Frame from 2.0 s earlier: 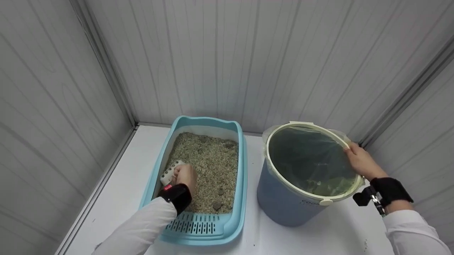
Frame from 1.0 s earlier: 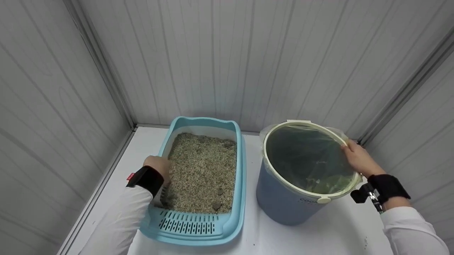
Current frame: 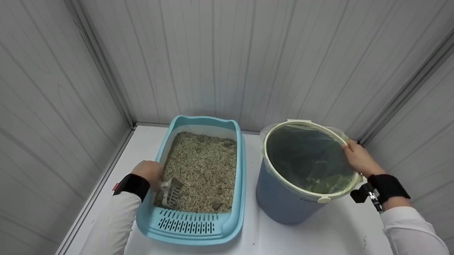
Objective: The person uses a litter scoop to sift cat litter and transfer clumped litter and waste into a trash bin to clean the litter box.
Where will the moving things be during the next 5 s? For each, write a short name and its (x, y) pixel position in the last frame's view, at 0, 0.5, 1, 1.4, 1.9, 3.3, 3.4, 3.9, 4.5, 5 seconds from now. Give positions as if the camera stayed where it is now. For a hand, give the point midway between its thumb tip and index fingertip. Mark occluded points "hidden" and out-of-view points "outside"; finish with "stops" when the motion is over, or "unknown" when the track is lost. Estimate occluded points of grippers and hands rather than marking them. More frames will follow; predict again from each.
white slotted litter scoop: (170, 192) (188, 194) (201, 196) (203, 197) (208, 198) (209, 180) (209, 179) (211, 171) (205, 169) (202, 166)
left hand: (154, 180) (170, 187) (183, 191) (184, 192) (190, 194) (179, 190) (179, 189) (181, 178) (176, 177) (179, 181)

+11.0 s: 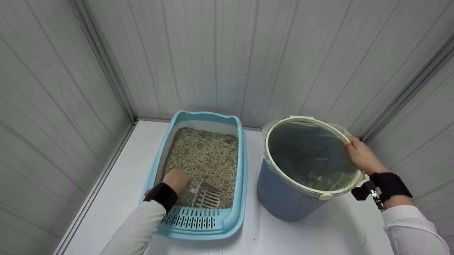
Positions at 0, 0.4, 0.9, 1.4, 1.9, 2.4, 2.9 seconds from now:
white slotted litter scoop: (206, 196) (212, 198) (214, 199) (208, 194) (208, 176) (208, 174) (206, 166)
left hand: (179, 183) (189, 192) (191, 201) (184, 192) (179, 187) (178, 188) (177, 178)

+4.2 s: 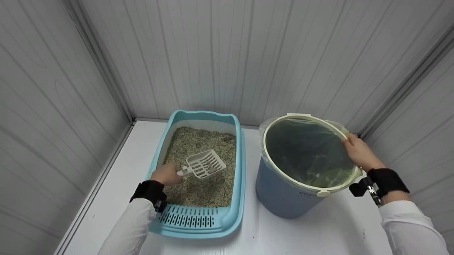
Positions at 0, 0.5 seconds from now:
white slotted litter scoop: (203, 164) (201, 155)

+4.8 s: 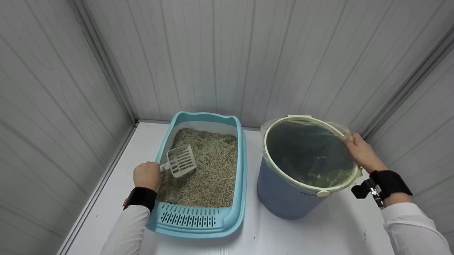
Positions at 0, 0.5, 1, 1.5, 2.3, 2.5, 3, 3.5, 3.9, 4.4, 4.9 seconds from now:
right hand: (342, 134) (348, 125) (276, 169) (220, 216) (216, 223) (216, 223) (215, 223) (212, 225) (210, 220) (212, 222) (210, 217)

